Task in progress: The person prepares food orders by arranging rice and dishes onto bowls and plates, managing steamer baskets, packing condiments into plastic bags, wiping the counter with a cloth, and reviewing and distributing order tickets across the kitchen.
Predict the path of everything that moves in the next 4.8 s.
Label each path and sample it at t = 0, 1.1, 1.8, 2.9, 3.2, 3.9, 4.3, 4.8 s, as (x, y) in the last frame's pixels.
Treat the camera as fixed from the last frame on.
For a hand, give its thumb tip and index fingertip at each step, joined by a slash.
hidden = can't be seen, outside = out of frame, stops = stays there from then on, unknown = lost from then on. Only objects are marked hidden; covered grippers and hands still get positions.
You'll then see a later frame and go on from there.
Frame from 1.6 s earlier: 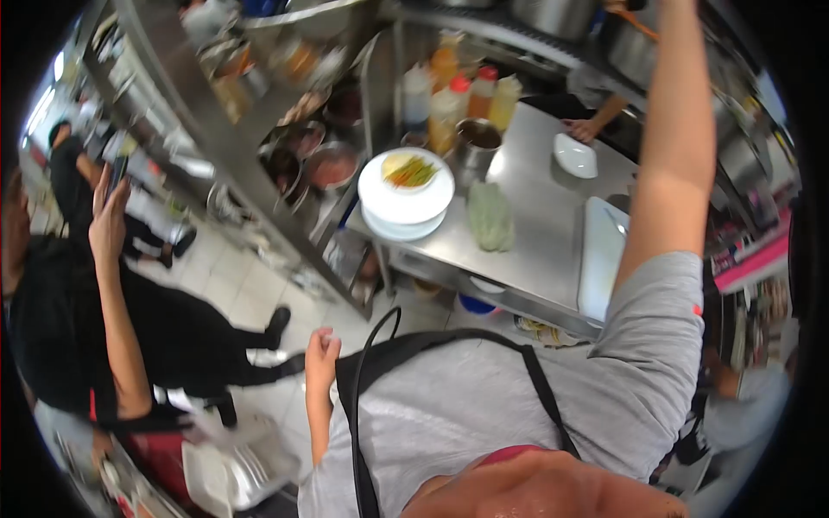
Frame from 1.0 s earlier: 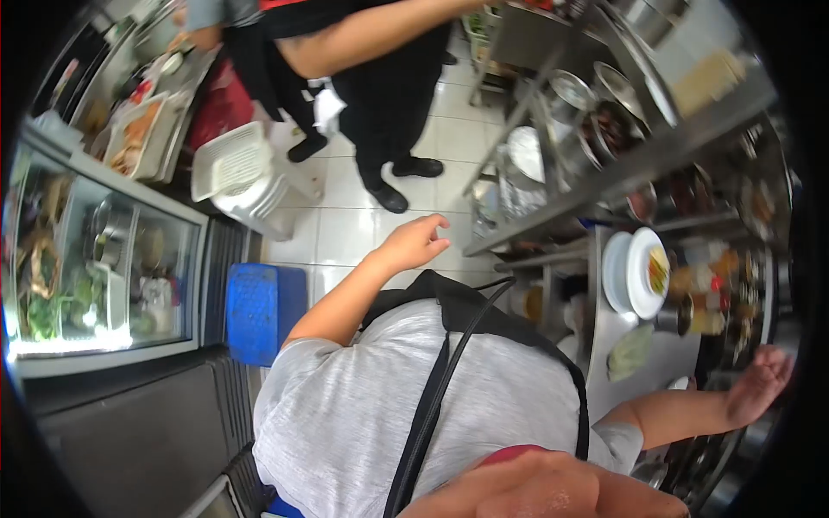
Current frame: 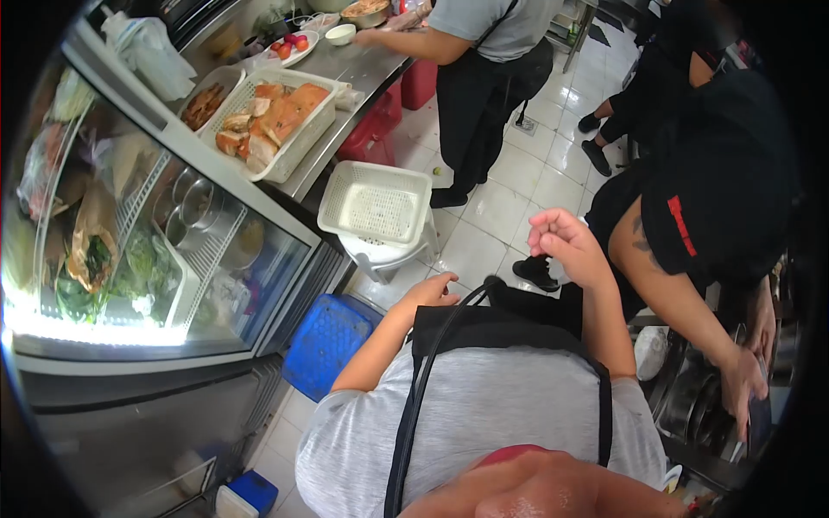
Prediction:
left hand: (458, 299)/(455, 279) (500, 159)/(500, 154) (582, 90)/(577, 90) (532, 1)/(526, 1) outside outside outside outside
right hand: (543, 238)/(533, 223) (636, 189)/(634, 192) (610, 130)/(609, 134) outside/(536, 2) outside outside outside outside

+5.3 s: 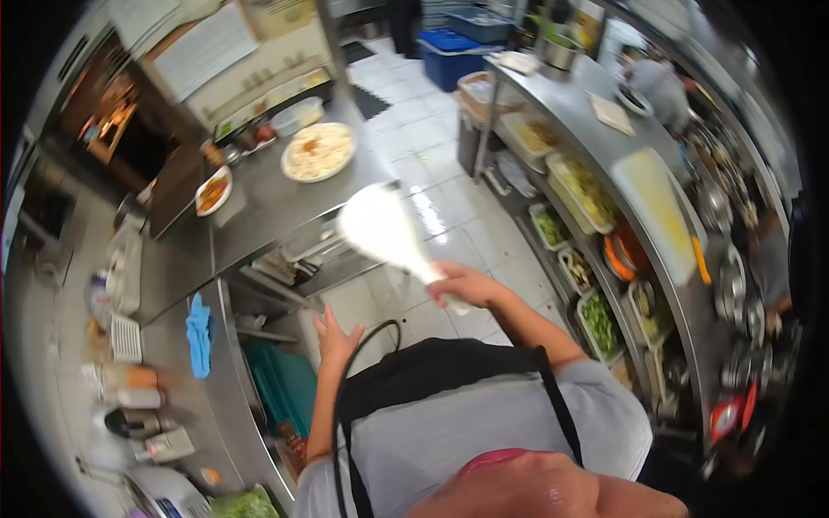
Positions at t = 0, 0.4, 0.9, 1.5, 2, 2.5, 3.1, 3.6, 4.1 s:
white rice paddle: (399, 243) (426, 169) (316, 120) (325, 131) (333, 121) (331, 115) (337, 124) (321, 120) (311, 135)
left hand: (361, 328)/(324, 305) (293, 259)/(283, 254) (311, 175)/(317, 179) (310, 176)/(315, 180) (309, 175)/(311, 176) (293, 172)/(288, 167) stops
right hand: (432, 290)/(424, 281) (428, 202)/(426, 193) (351, 127)/(334, 117) (359, 127)/(341, 123) (370, 121)/(353, 115) (363, 114)/(347, 109) (374, 124)/(354, 118) (354, 117)/(339, 113) (334, 127)/(325, 125)

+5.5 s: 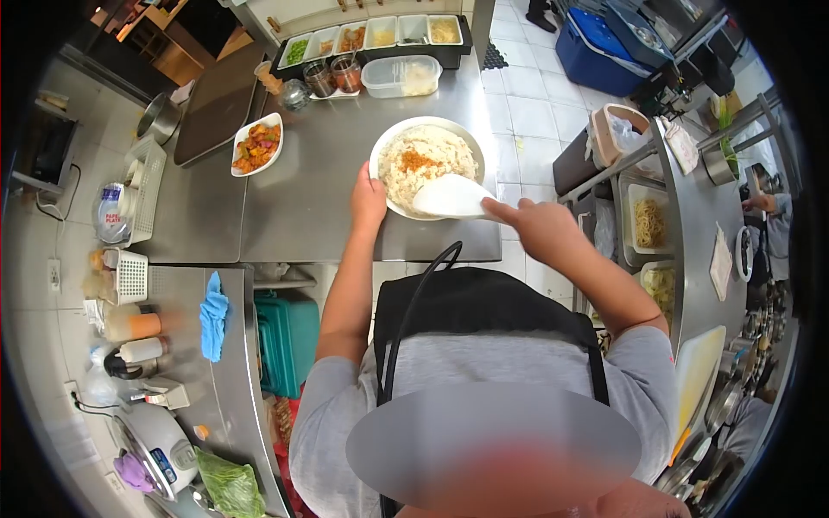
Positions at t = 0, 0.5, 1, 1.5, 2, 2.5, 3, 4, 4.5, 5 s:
white rice paddle: (459, 198) (459, 179) (443, 177) (484, 163) (494, 165) (446, 156) (348, 160) hidden hidden hidden
blue cloth: (212, 315) (212, 315) (212, 315) (212, 315) (212, 315) (212, 315) (212, 315) (211, 331) (252, 237) (553, 220)
left hand: (374, 178)/(367, 161) (387, 172)/(390, 183) (386, 174)/(390, 184) (438, 198)/(436, 190) (337, 247)/(331, 249) (404, 400)/(397, 399) (332, 313)/(329, 300) (191, 498)/(196, 498) (154, 463)/(154, 475) (168, 300)/(159, 292)
right hand: (528, 222)/(493, 202) (530, 220)/(494, 187) (503, 222)/(477, 189) (529, 222)/(514, 182) (537, 205)/(519, 173) (510, 181)/(481, 160) (384, 231)/(372, 203) (216, 352)/(201, 340) (256, 254)/(247, 248) (543, 233)/(550, 221)

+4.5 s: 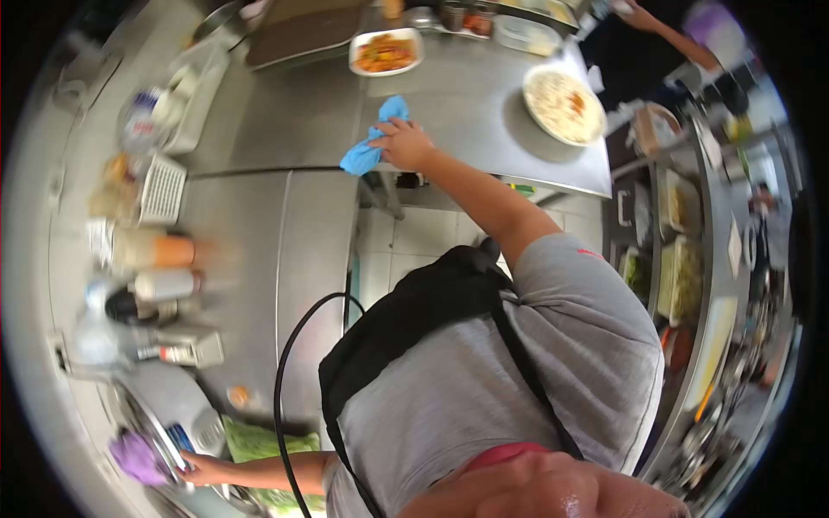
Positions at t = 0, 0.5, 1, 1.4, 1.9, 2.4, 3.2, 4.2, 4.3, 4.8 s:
round white bowl of rice: (563, 105) (563, 105) (563, 105) (564, 107) (517, 122) (479, 124) (477, 107) (491, 100) (487, 101) (395, 115)
blue cloth: (373, 139) (639, 175) (634, 133) (595, 159) (595, 129) (527, 66) (539, 122) (541, 133) (541, 135) (515, 110)
left hand: (177, 449)/(174, 465) (265, 184)/(248, 174) (528, 103)/(512, 92) (541, 109)/(529, 103) (475, 114)/(468, 105) (431, 110)/(424, 112) (443, 126)/(444, 131) (497, 131)/(505, 138) (495, 133)/(498, 138) (383, 152)/(397, 159)
right hand: (386, 153)/(373, 146) (636, 182)/(639, 175) (635, 138)/(639, 138) (602, 141)/(594, 143) (590, 139)/(587, 128) (507, 77)/(502, 71) (531, 97)/(519, 100) (536, 107)/(520, 105) (529, 106)/(512, 106) (471, 70)/(466, 61)

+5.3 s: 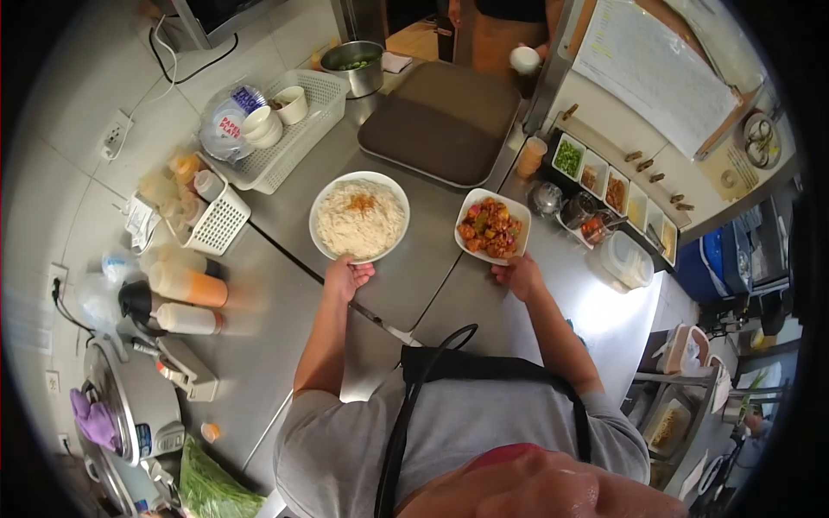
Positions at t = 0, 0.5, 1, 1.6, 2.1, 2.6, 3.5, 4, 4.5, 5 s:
round white bowl of rice: (359, 218) (351, 168) stops
square white dish of stir-fry: (492, 227) (423, 202) (420, 188) stops
bamboo dumpling steamer on white plate: hidden hidden outside outside outside (266, 480) (494, 389) (460, 222) (397, 220) (365, 285)
wooden clothespin: (570, 111) (570, 111) (570, 111) (570, 111) (570, 111) (570, 111) (570, 111) (572, 111) (567, 105) (424, 243)
left hand: (350, 256)/(365, 258) (333, 196)/(347, 201) (270, 293)/(244, 291) (405, 342)/(377, 318) (385, 446)/(364, 432) (259, 451)/(258, 451) (384, 358)/(365, 348) (390, 235)/(380, 224) (350, 241)/(344, 234) (323, 300)/(319, 289)
right hand: (509, 259)/(509, 247) (435, 231)/(437, 224) (465, 252)/(456, 250) (471, 321)/(467, 308) (493, 345)/(490, 340) (497, 358)/(493, 356) (454, 342)/(452, 292) (565, 117)/(576, 111) (575, 94)/(576, 98) (438, 220)/(435, 225)

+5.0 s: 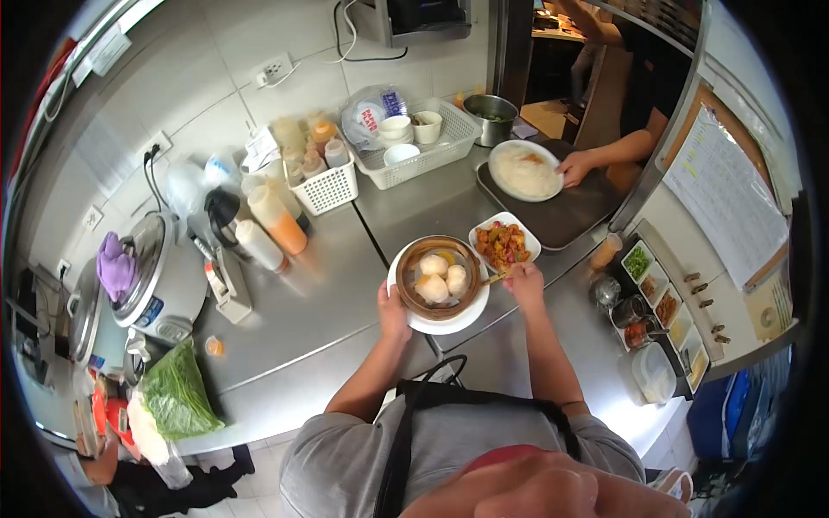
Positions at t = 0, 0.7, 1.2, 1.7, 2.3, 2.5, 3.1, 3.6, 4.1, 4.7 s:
bamboo dumpling steamer on white plate: (439, 281) (371, 324) (374, 318) (374, 318) (377, 319) (378, 318) (374, 310) (381, 303) (457, 230) (460, 225)
wooden clothespin: (496, 277) (420, 313) (413, 304) stops
white translucent squeeze bottle: (259, 245) (259, 245) (256, 241) (299, 288) (316, 286) (313, 291) (258, 282) (264, 275) hidden hidden
left hand: (393, 285)/(393, 276) (341, 324)/(343, 321) (263, 238)/(237, 232) (313, 303)/(327, 284) (330, 295)/(348, 281) (327, 306)/(335, 276) (265, 279)/(240, 270) (234, 266)/(201, 279) outside outside
right hand: (514, 265)/(509, 270) (425, 309)/(434, 298) (439, 325)/(446, 316) (435, 322)/(439, 314) (407, 353)/(408, 356) (404, 345)/(406, 350) (449, 298)/(454, 310) (418, 304)/(416, 303) (483, 250)/(484, 250) (492, 255)/(493, 257)

